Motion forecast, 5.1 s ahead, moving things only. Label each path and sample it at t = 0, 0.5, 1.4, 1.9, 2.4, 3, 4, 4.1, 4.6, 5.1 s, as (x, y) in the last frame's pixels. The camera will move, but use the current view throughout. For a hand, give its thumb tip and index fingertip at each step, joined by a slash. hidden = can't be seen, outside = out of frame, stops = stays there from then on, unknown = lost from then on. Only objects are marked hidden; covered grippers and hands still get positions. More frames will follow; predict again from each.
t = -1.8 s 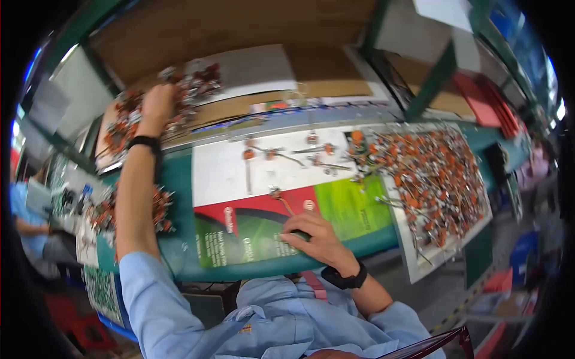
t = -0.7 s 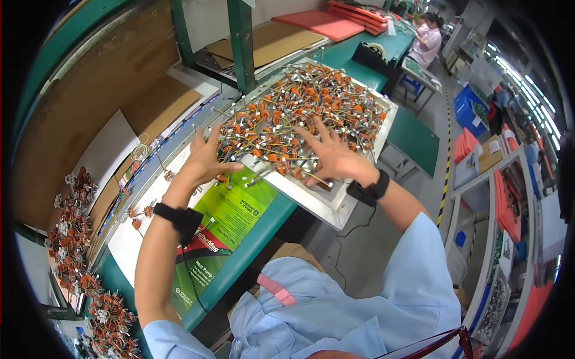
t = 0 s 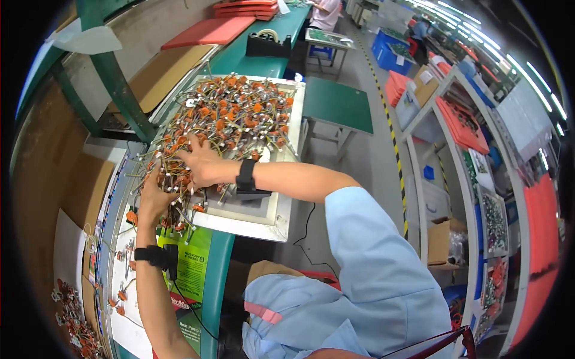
loose heap of wired orange potentiometers: (177, 175) (174, 168) (136, 291) stops
bunch of orange potentiometers with white plugs: hidden hidden hidden hidden (179, 310) (194, 350) (190, 351) (193, 347) (188, 358) outside
left hand: (178, 196)/(164, 163) (173, 191)/(167, 166) (130, 308)/(112, 292) (137, 350)/(110, 343) (177, 335)/(162, 320) (163, 345)/(159, 334) (161, 339)/(158, 328) (163, 342)/(160, 329) (157, 355)/(156, 345) (160, 357)/(155, 350)
right hand: (196, 192)/(180, 155) (185, 177)/(175, 154) (123, 279)/(106, 268) (156, 278)/(153, 269) (191, 312)/(181, 297) (198, 331)/(188, 321) (204, 343)/(183, 331) (207, 344)/(187, 332) (179, 326)/(165, 321) (149, 306)/(144, 295)

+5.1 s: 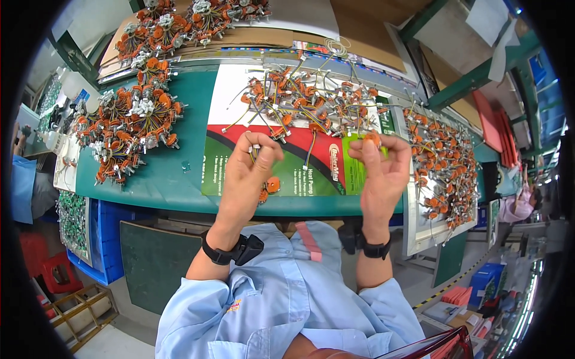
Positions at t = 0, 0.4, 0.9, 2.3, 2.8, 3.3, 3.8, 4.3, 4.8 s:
bunch of orange potentiometers with white plugs: (268, 183) (271, 182) (252, 178) (241, 181) (249, 181) (251, 183) (254, 184) (248, 176) (263, 198)
orange potentiometer with wire: hidden hidden hidden (289, 147) (297, 158) (295, 160) (300, 162) (290, 152) (287, 157)
left hand: (275, 148)/(274, 139) (269, 146)/(275, 133) (251, 140)/(262, 130) (222, 135)/(237, 128) (237, 134)/(249, 123) (251, 137)/(255, 123) (253, 139)/(261, 136) (244, 132)/(253, 131) (284, 157)/(286, 147)
right hand: (362, 146)/(370, 140) (286, 199)/(297, 195) (337, 113)/(340, 107) (289, 158)/(290, 143) (292, 172)/(308, 139) (290, 175)/(306, 140) (293, 175)/(307, 141) (287, 168)/(302, 140) (293, 164)/(306, 141)

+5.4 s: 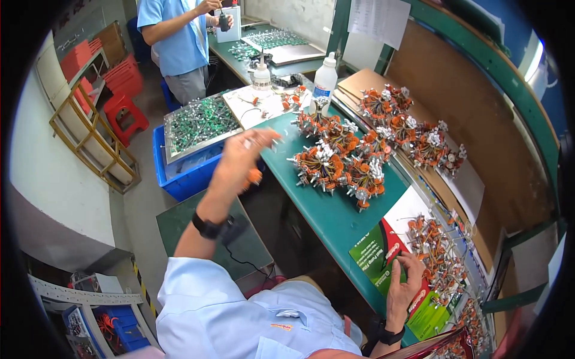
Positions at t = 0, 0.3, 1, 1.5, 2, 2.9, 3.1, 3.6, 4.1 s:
bunch of orange potentiometers with white plugs: (252, 175) (222, 135) (264, 131) (267, 131) (270, 131) (270, 130) (271, 128) (275, 122) (392, 263)
orange potentiometer with wire: (272, 142) (240, 108) (255, 101) (255, 101) (255, 101) (255, 101) (255, 101) hidden hidden
left hand: (268, 132)/(276, 140) (241, 97)/(242, 105) (277, 95)/(275, 104) (281, 95)/(276, 108) (285, 95)/(279, 110) (281, 98)/(280, 102) (280, 96)/(281, 100) (284, 87)/(291, 85) (421, 234)/(427, 234)
right hand: (397, 264)/(400, 261) (387, 267)/(390, 263) (386, 269)/(390, 266) (388, 269)/(390, 266) (388, 269)/(391, 266) (387, 269)/(391, 265) (388, 268)/(391, 265) (385, 270)/(391, 265) (377, 277)/(397, 257)

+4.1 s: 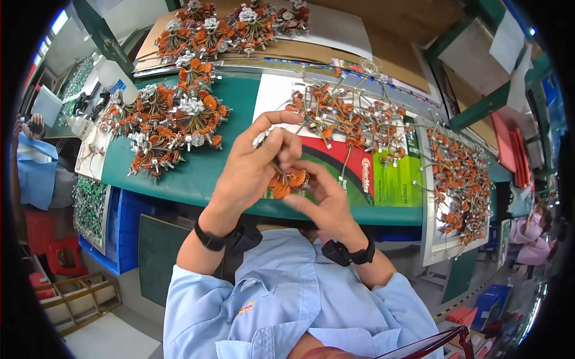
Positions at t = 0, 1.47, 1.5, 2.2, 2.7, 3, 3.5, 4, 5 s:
bunch of orange potentiometers with white plugs: (286, 179) (299, 189) (298, 189) (315, 186) (315, 184) (316, 188) (318, 185) (313, 189) (327, 183)
left hand: (283, 127)/(298, 117) (291, 143)/(307, 150) (290, 144)/(306, 152) (318, 152)/(324, 140) (314, 144)/(324, 142) (323, 142)/(323, 127) (327, 149)/(336, 153) (314, 151)/(324, 147) (335, 150)/(345, 145)
right hand: (287, 201)/(293, 161) (352, 143)/(348, 139) (351, 143)/(349, 139) (323, 203)/(334, 185) (356, 156)/(360, 144) (366, 174)/(357, 165) (358, 174)/(355, 163) (348, 142)/(354, 128) (361, 140)/(372, 129)

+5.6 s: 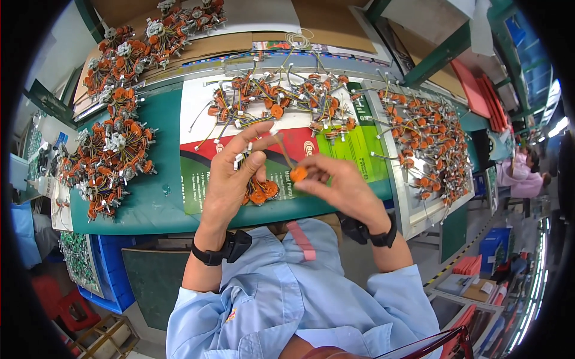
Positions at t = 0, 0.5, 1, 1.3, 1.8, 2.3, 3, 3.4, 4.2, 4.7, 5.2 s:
bunch of orange potentiometers with white plugs: (258, 187) (269, 184) (264, 184) (267, 184) (272, 184) (276, 179) (274, 179) (280, 180) (280, 182) (279, 179) (275, 186)
left hand: (263, 147)/(269, 131) (259, 135)/(274, 137) (269, 137)/(268, 118) (272, 139)/(278, 134) (267, 143)/(273, 142) (277, 141)/(285, 136) (285, 137)/(285, 120) (279, 142)/(287, 144) (287, 140)/(289, 141) (289, 136)/(290, 125) (265, 142)/(275, 147)
right hand: (301, 187)/(301, 169) (318, 136)/(329, 128) (320, 175)/(309, 162) (308, 188)/(299, 175) (289, 194)/(294, 173) (328, 144)/(339, 126) (326, 170)/(311, 165) (314, 188)/(302, 169) (341, 131)/(351, 128) (322, 182)/(316, 166) (334, 156)/(330, 142)

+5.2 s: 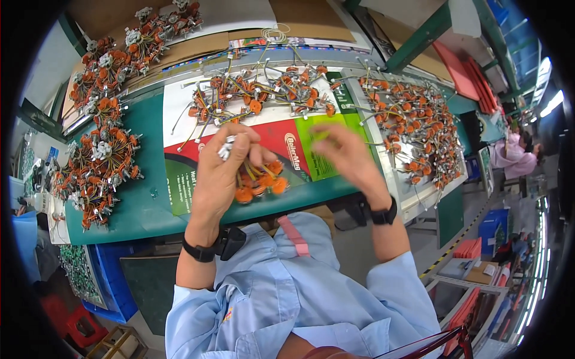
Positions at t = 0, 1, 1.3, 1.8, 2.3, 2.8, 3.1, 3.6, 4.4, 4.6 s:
bunch of orange potentiometers with white plugs: (258, 178) (217, 191) (205, 188) (215, 186) (197, 199) (206, 186) (210, 189) (223, 197) (221, 190) (222, 190)
left hand: (245, 135)/(257, 139) (201, 160)/(209, 158) (183, 159)/(187, 156) (209, 155)/(207, 140) (174, 166)/(181, 150) (193, 151)/(194, 145) (198, 154)/(198, 142) (218, 162)/(221, 156) (215, 156)/(214, 148) (220, 156)/(216, 140)
right hand: (319, 146)/(314, 132) (270, 136)/(259, 121) (277, 113)/(259, 102) (256, 185)/(252, 165) (250, 120)/(245, 106) (268, 144)/(272, 128) (300, 130)/(309, 114) (259, 201)/(245, 187) (292, 148)/(303, 130) (265, 189)/(274, 166)

